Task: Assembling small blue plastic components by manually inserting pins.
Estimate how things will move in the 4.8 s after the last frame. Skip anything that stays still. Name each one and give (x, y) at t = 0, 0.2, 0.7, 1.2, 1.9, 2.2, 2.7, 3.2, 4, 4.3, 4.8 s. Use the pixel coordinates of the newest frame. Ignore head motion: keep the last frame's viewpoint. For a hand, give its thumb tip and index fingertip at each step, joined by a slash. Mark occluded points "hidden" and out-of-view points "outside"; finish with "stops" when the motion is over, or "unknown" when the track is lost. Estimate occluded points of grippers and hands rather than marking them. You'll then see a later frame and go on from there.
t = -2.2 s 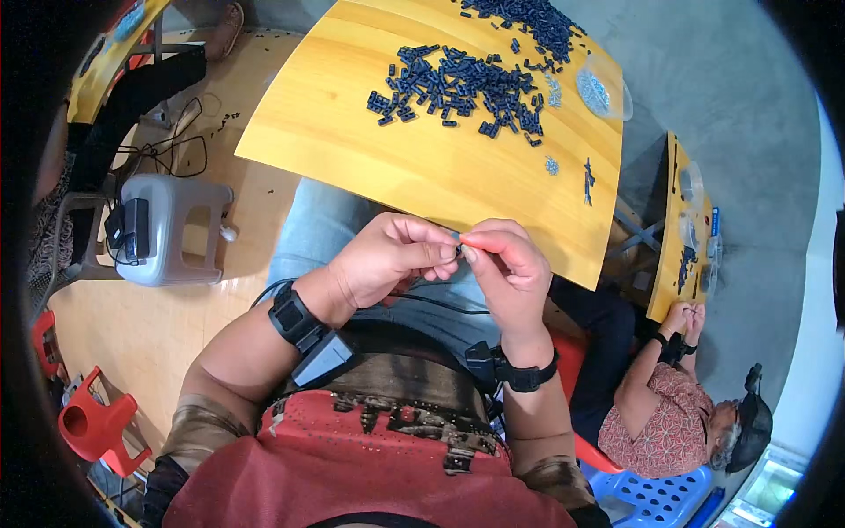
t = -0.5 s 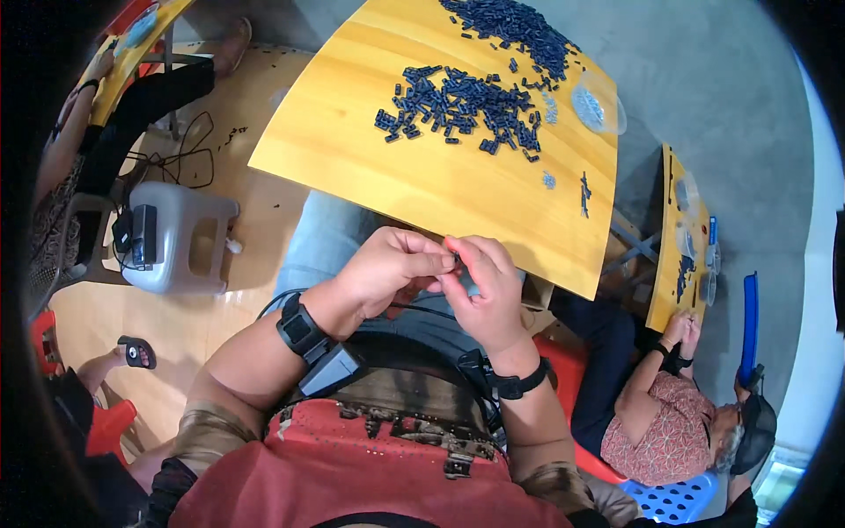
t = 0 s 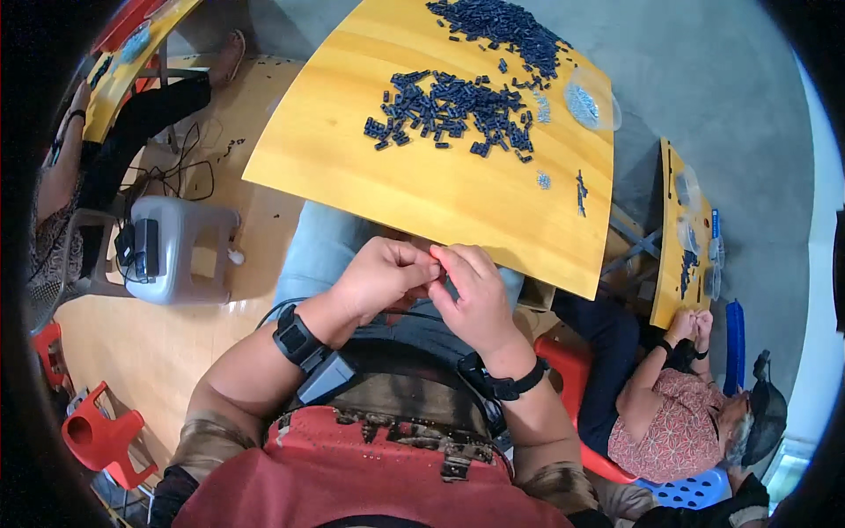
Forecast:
small dark blue plastic assembly: (441, 272) (444, 271) hidden hidden hidden hidden hidden hidden hidden hidden (524, 319)
left hand: (435, 267)/(434, 281) (434, 272)/(437, 284) (430, 266)/(436, 277) (428, 261)/(429, 280) (413, 271)/(423, 282) (417, 262)/(425, 275) (425, 281)/(429, 291) (417, 292)/(426, 297) (426, 293)/(430, 300) (433, 291)/(437, 296) (440, 282)/(441, 290)
right hand: (434, 285)/(437, 252) (437, 284)/(447, 254) (435, 291)/(435, 261) (436, 279)/(448, 269) (419, 292)/(430, 280) (421, 286)/(433, 271) (427, 301)/(444, 287) (424, 308)/(434, 301) (425, 314)/(440, 301) (435, 313)/(447, 294) (514, 321)/(520, 321)

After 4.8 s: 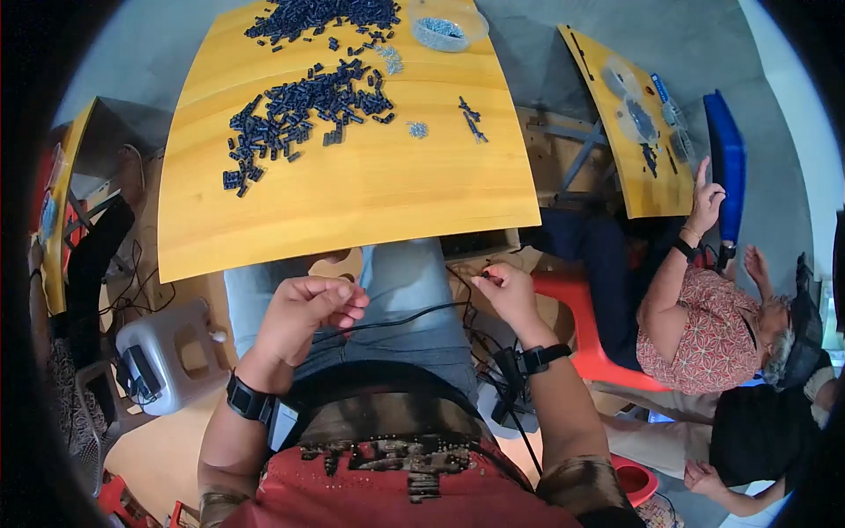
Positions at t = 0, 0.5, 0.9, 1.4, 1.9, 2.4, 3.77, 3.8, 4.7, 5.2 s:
small dark blue plastic piece: (387, 119) (387, 119) (387, 119) (387, 119) (387, 119) (387, 119) (387, 119) (387, 119) (360, 159) (344, 187)
left hand: (344, 290)/(357, 294) (343, 286)/(356, 291) (343, 280)/(355, 285) (324, 260)/(339, 265) (317, 187)/(334, 188) (306, 194)/(323, 188) (301, 187)/(318, 184) (302, 187)/(319, 184) (300, 187)/(316, 185) (330, 192)/(342, 187)
right hand: (474, 282)/(483, 278) (495, 235)/(496, 229) (467, 292)/(469, 286) (432, 178)/(434, 169) (417, 172)/(417, 163) (422, 151)/(422, 142) (440, 127)/(443, 126) (440, 127)/(443, 126) (396, 138)/(393, 132) (345, 199)/(343, 186)

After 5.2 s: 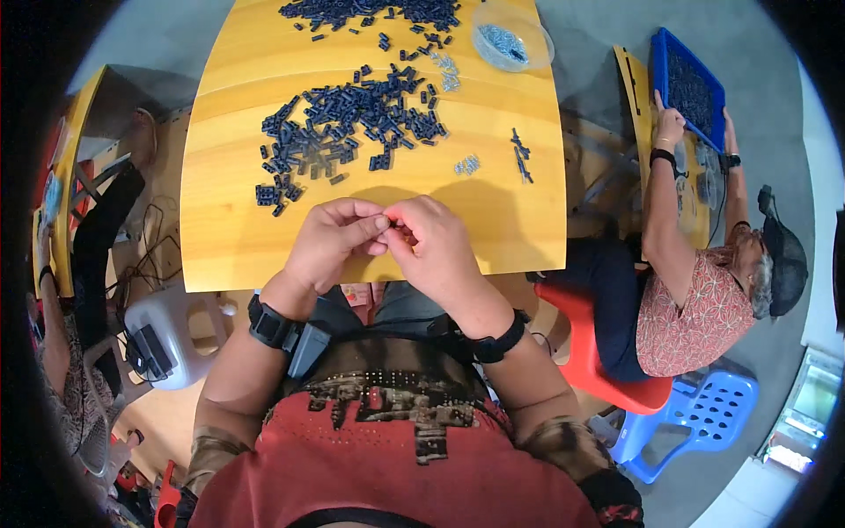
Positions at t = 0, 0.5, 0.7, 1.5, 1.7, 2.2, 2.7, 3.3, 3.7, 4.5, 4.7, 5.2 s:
small dark blue plastic piece: (392, 223) (391, 226) (389, 231) (391, 232) (397, 231) (388, 227) (384, 228) (383, 227) (388, 234) (393, 267) stops
tiny metal pin: hidden hidden hidden hidden hidden hidden hidden hidden (460, 194) (425, 249) (422, 252) (415, 260)
left hand: (375, 222)/(385, 214) (381, 232)/(388, 223) (379, 233)/(383, 226) (377, 232)/(392, 230) (386, 232)/(398, 235) (376, 229)/(385, 229) (375, 231)/(384, 235) (375, 230)/(385, 232) (383, 240)/(391, 241) (387, 278)/(395, 267) stops
right hand: (391, 234)/(391, 221) (399, 237)/(394, 212) (395, 242)/(388, 219) (394, 247)/(393, 223) (399, 247)/(398, 225) (400, 245)/(398, 226) (482, 158)/(483, 154) (480, 158)/(482, 155) (460, 201)/(463, 196) (432, 256)/(426, 243) (429, 257)/(423, 246) (423, 267)/(419, 253)

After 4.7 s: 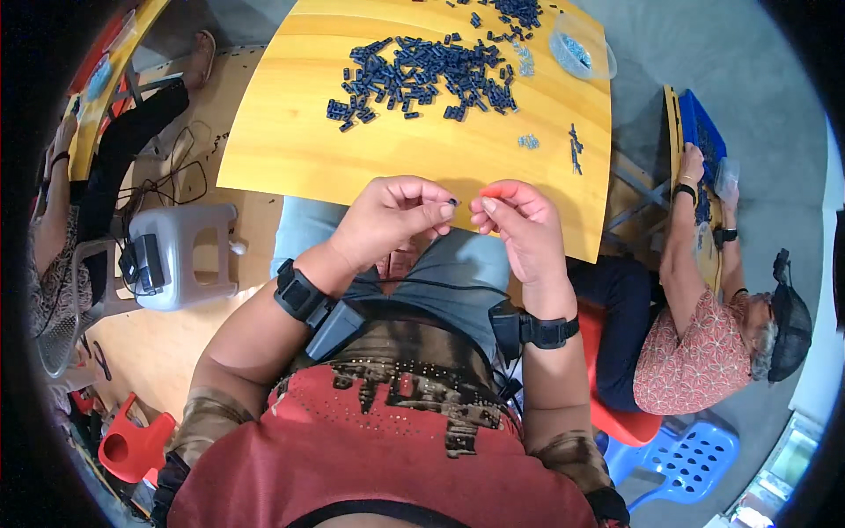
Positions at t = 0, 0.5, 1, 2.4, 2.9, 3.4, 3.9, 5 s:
small dark blue plastic piece: (453, 202) (452, 204) (445, 197) (435, 189) (437, 192) (441, 199) (444, 210) (438, 210)
tiny metal pin: (481, 198) (472, 205) hidden hidden (488, 168) (458, 194) (451, 208) hidden
left hand: (442, 211)/(449, 208) (441, 215)/(448, 211) (435, 207)/(440, 205) (427, 193)/(432, 198) (429, 199)/(435, 200) (434, 211)/(439, 205) (438, 219)/(443, 216) (431, 215)/(434, 217)
right hand: (487, 204)/(482, 194) (478, 213)/(477, 200) (486, 163)/(481, 150) (488, 164)/(491, 159) (490, 174)/(489, 170) (464, 195)/(464, 192) (453, 210)/(457, 206) (438, 228)/(441, 206)

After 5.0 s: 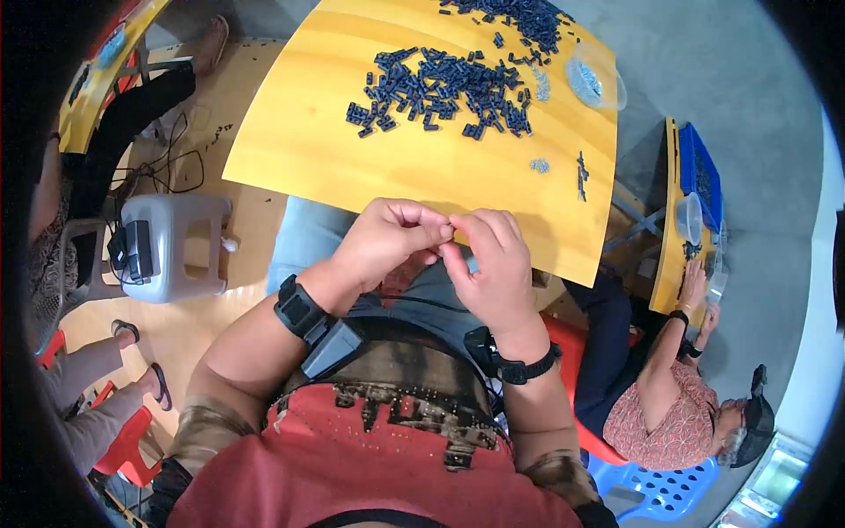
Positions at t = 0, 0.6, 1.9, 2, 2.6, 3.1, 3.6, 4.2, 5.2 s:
small dark blue plastic piece: (450, 227) hidden (422, 208) (426, 207) (431, 205) (431, 199) (432, 197) (438, 195) (439, 228)
small dark blue plastic piece: hidden hidden hidden hidden hidden hidden (516, 136) (457, 201) (447, 245)
left hand: (444, 232)/(446, 234) (443, 229)/(446, 234) (413, 210)/(418, 210) (416, 208)/(420, 210) (420, 206)/(424, 208) (421, 203)/(425, 203) (424, 202)/(427, 205) (430, 200)/(434, 202) (432, 236)/(433, 235)

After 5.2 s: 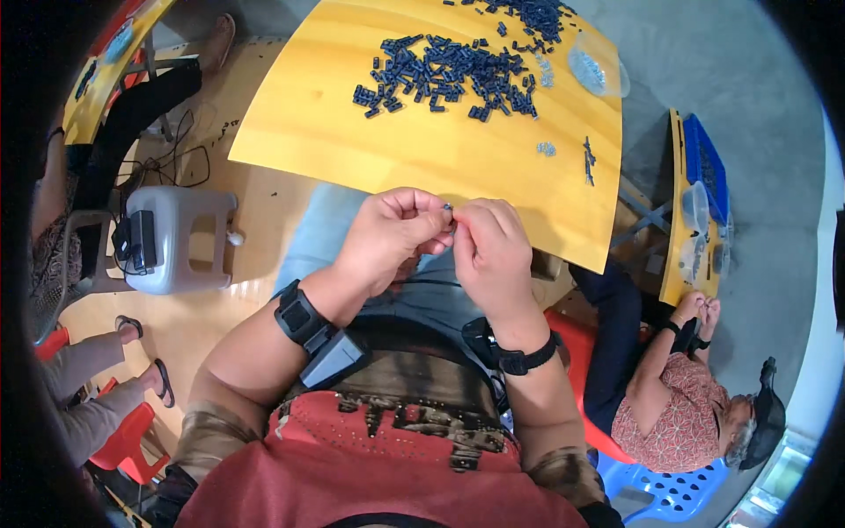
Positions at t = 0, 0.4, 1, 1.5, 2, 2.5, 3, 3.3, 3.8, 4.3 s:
small dark blue plastic piece: (446, 207) (450, 218) (444, 228) (456, 244) (458, 247) stops
small dark blue plastic piece: (454, 223) (458, 225) (450, 227) (473, 239) (468, 240) (465, 243) stops
left hand: (439, 215)/(440, 214) (444, 223)/(442, 222) (440, 237)/(440, 235) (449, 248)/(455, 248) (453, 253)/(457, 252) (450, 252)/(454, 255) (446, 260)/(453, 263) (446, 259)/(455, 260) stops
right hand: (461, 226)/(460, 218) (460, 234)/(463, 221) (457, 233)/(448, 231) (481, 237)/(475, 228) (476, 240)/(471, 228) (470, 242)/(467, 232) (466, 249)/(462, 240) (468, 248)/(464, 235) (467, 245)/(467, 238) (462, 243)/(463, 238)

